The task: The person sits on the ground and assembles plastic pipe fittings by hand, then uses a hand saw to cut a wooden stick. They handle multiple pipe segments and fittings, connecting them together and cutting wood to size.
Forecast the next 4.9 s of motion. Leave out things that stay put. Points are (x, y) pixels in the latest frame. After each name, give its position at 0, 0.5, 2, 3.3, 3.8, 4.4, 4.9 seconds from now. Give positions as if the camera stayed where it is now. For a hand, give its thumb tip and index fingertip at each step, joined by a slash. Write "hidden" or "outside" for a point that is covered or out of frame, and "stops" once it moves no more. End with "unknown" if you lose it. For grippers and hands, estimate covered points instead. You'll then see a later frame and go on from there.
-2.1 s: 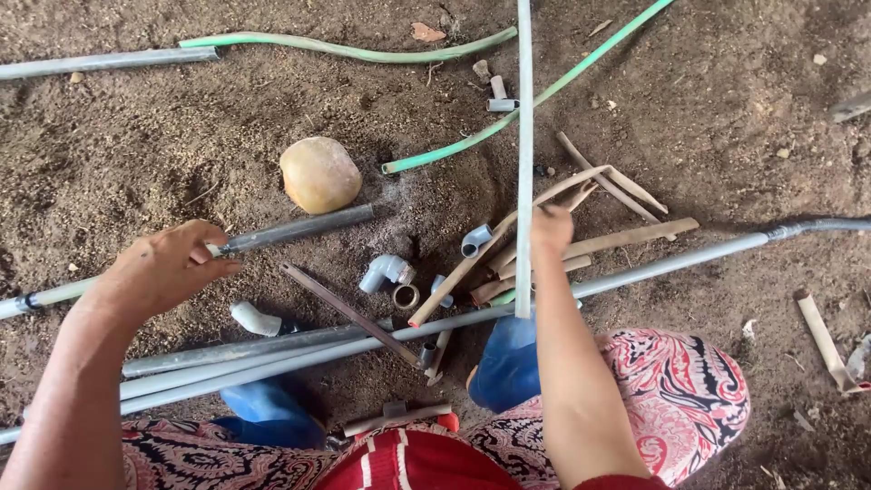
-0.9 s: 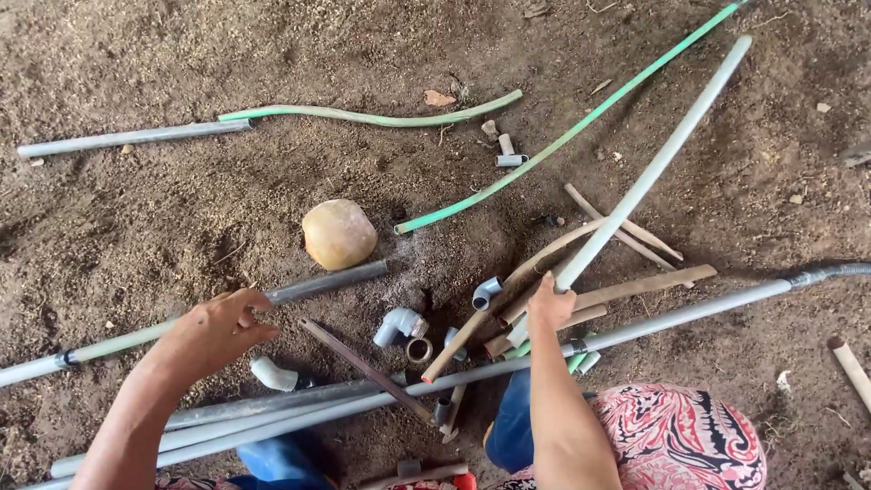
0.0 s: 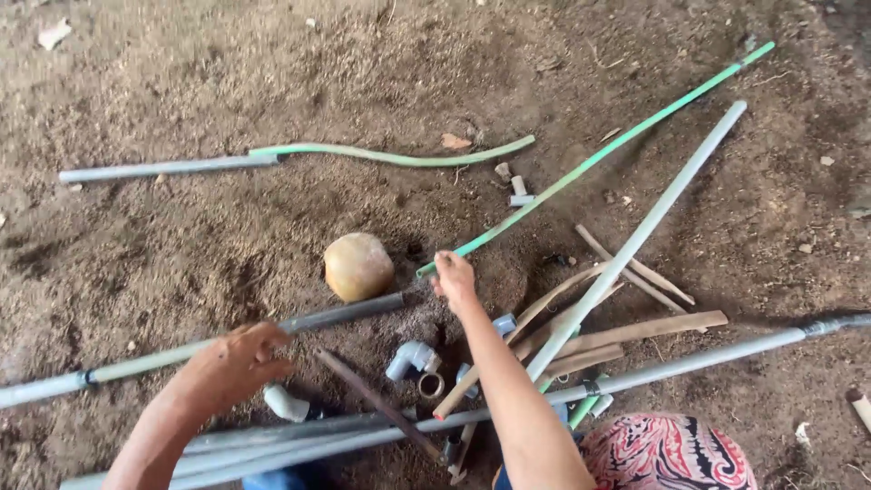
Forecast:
rusty saw blade: (381, 404) (381, 404) (454, 244) (499, 222) (496, 228) (480, 307) (432, 317)
gray elbow fitting with threaded end: (411, 357) (411, 357) (411, 357) (418, 345) (437, 343) (421, 345) (348, 319)
left hand: (295, 361)/(284, 343) (277, 359)/(267, 336) (365, 410)/(357, 385) (400, 352)/(409, 333) (442, 362)/(433, 319) (435, 360)/(414, 320) (359, 337)/(340, 293)
right hand: (437, 255)/(440, 254) (419, 313)/(427, 313) (484, 300)/(481, 280) (543, 277)/(532, 249) (543, 286)/(535, 251) (526, 332)/(508, 309) (485, 311)/(472, 307)

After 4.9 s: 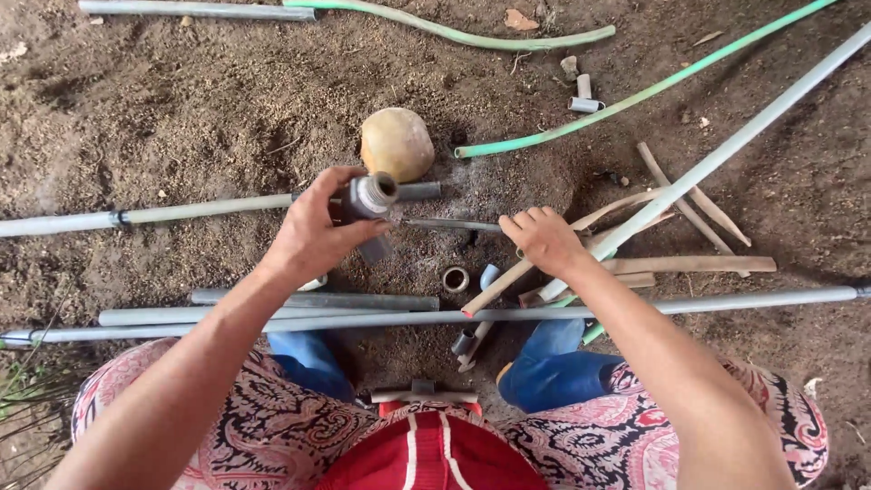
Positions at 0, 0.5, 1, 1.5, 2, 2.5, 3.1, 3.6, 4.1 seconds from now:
rusty saw blade: (460, 226) (432, 234) (398, 287) stops
gray elbow fitting with threaded end: (369, 204) (345, 214) (326, 221) (276, 221) (232, 204) (250, 180) (263, 194) (300, 217) (288, 228)
blue-gray smooth elbow fitting: (526, 247) (528, 249) (529, 250) (498, 159) (481, 135) (456, 141) (463, 144) (477, 137) (476, 145)
left hand: (380, 230)/(363, 179) (382, 237)/(365, 187) (388, 235)/(368, 186) (395, 204)/(371, 136) (363, 144)/(356, 125) (359, 136)/(344, 119) (391, 162)/(359, 115) (422, 206)/(391, 118) (422, 218)/(398, 126)
right hand: (520, 227)/(505, 222) (464, 240)/(458, 200) (539, 256)/(538, 238) (499, 172)/(521, 123) (471, 141)/(484, 86) (439, 168)/(458, 91) (438, 154)/(458, 95) (435, 157)/(445, 115) (450, 177)/(454, 116)

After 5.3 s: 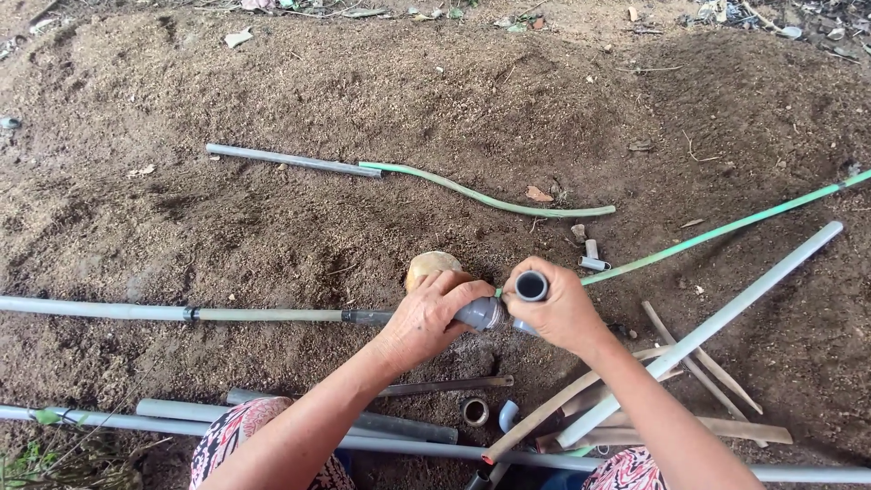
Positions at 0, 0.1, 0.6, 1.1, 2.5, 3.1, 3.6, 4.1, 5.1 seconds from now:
gray elbow fitting with threaded end: (475, 312) (475, 309) (470, 305) (467, 300) (458, 291) (458, 294) (461, 304) (459, 312) (462, 315)
blue-gray smooth elbow fitting: (529, 293) (537, 289) (529, 293) (530, 292) (530, 298) (529, 301) (508, 320) (496, 326) (512, 314)
left hand: (474, 331)/(490, 288) (475, 329)/(490, 284) (469, 325)/(485, 278) (473, 322)/(481, 274) (479, 318)/(463, 269) (480, 321)/(462, 268) (477, 330)/(466, 276) (468, 337)/(464, 289) (476, 346)/(470, 293)
right hand: (509, 305)/(512, 292) (514, 303)/(518, 289) (505, 309)/(514, 295) (508, 303)/(513, 289) (509, 309)/(515, 297) (503, 300)/(514, 296) (490, 312)/(495, 310) (490, 318)/(485, 312) (495, 318)/(495, 308)

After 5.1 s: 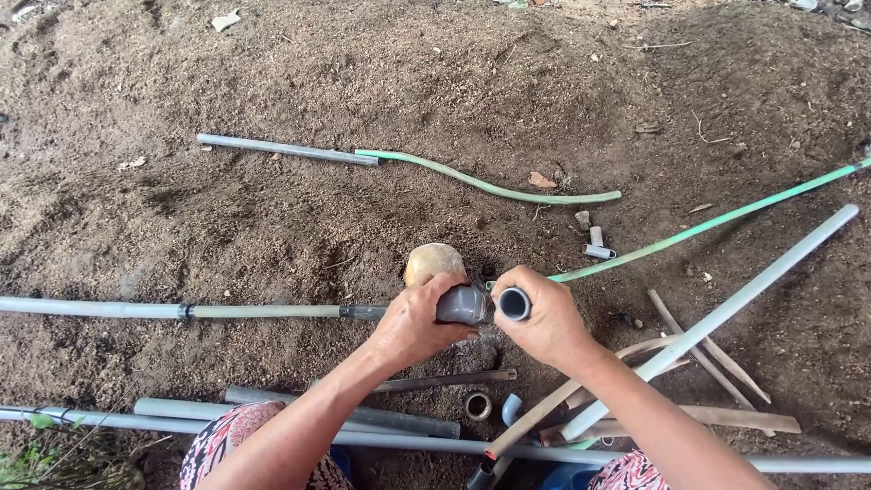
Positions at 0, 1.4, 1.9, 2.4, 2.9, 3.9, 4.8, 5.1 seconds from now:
gray elbow fitting with threaded end: (461, 305) (457, 303) (454, 301) (453, 297) (438, 279) (434, 276) (444, 303) (445, 304)
blue-gray smooth elbow fitting: (513, 304) (500, 320) (511, 313) (499, 320) (515, 311) (507, 324) (529, 298) (544, 290)
left hand: (476, 337)/(469, 281) (477, 336)/(466, 280) (474, 331)/(463, 276) (478, 328)/(461, 279) (471, 291)/(448, 267) (468, 281)/(441, 257) (452, 282)/(462, 278) (460, 309)/(470, 279)
right hand: (496, 308)/(496, 297) (492, 315)/(486, 306) (495, 314)/(496, 307) (489, 309)/(483, 307) (494, 310)/(498, 300) (492, 319)/(494, 314) (495, 303)/(507, 294) (511, 298)/(521, 288)

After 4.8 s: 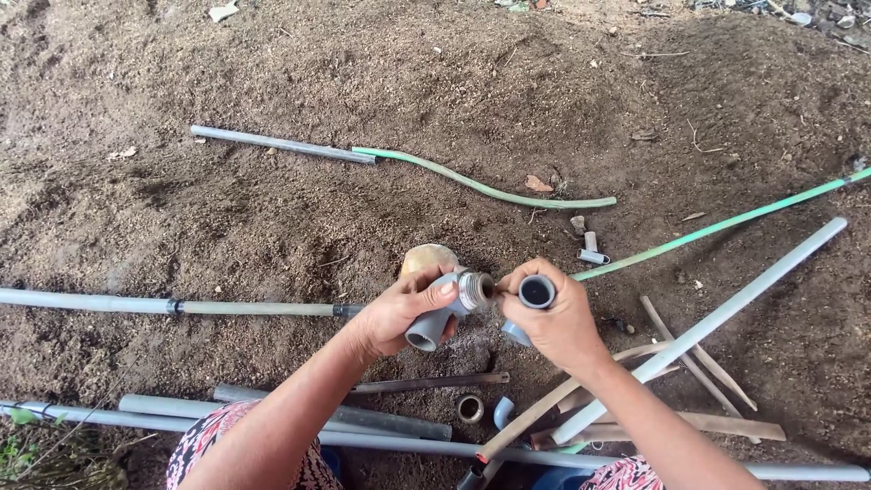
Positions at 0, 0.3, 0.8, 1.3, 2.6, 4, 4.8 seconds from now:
gray elbow fitting with threaded end: (446, 302) (448, 303) (451, 302) (440, 274) (459, 298) (455, 300) (449, 294)
blue-gray smooth elbow fitting: (532, 299) (547, 293) (566, 285) (550, 293) (524, 303) (542, 295) (538, 290)
left hand: (455, 281)/(465, 278) (464, 309)/(474, 278) (468, 333)/(473, 285) (462, 300)/(452, 251) (475, 325)/(473, 279) (465, 321)/(464, 271) (455, 293)/(460, 269)
right hand: (497, 303)/(510, 295) (514, 299)/(525, 290) (530, 287)/(548, 281) (520, 299)/(530, 288) (503, 305)/(508, 296) (511, 302)/(524, 293) (502, 292)/(517, 284)

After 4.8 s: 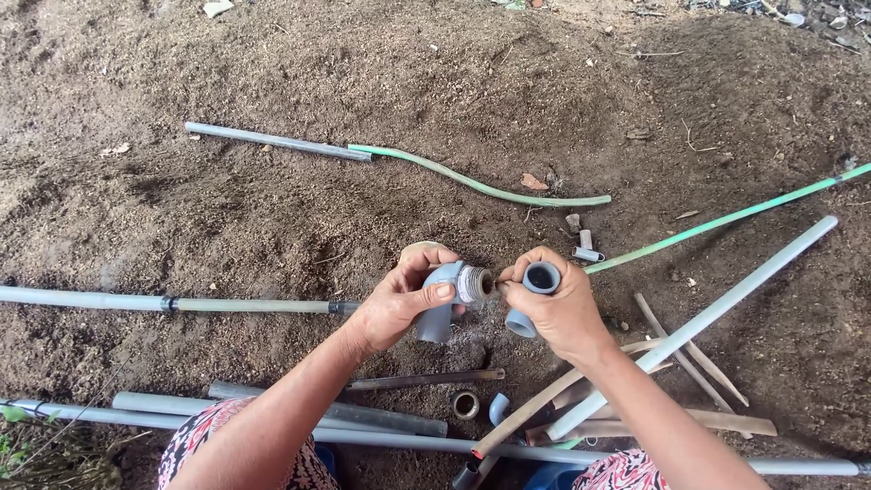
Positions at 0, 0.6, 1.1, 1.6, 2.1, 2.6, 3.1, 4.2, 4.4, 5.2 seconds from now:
gray elbow fitting with threaded end: (448, 290) (434, 269) (439, 272) (440, 272) (442, 262) (449, 278) (449, 274) (445, 282) (443, 281) (452, 294)
blue-gray smooth elbow fitting: (536, 286) (515, 277) (517, 274) (515, 273) (518, 279) (564, 254) (521, 286) (520, 288) (502, 297) (525, 274)
left hand: (454, 289)/(459, 265) (423, 236)/(438, 241) (430, 235)/(444, 247) (427, 233)/(438, 249) (444, 242)/(440, 235) (467, 282)/(458, 255) (463, 280)/(453, 251) (471, 295)/(459, 263) (468, 292)/(454, 262) (466, 292)/(465, 265)
right hand: (500, 288)/(515, 280) (482, 276)/(499, 265) (489, 276)/(499, 268) (472, 271)/(493, 264) (485, 281)/(499, 273) (529, 248)/(543, 243) (500, 290)/(503, 283) (501, 301)/(501, 288) (488, 300)/(489, 292) (507, 281)/(509, 272)

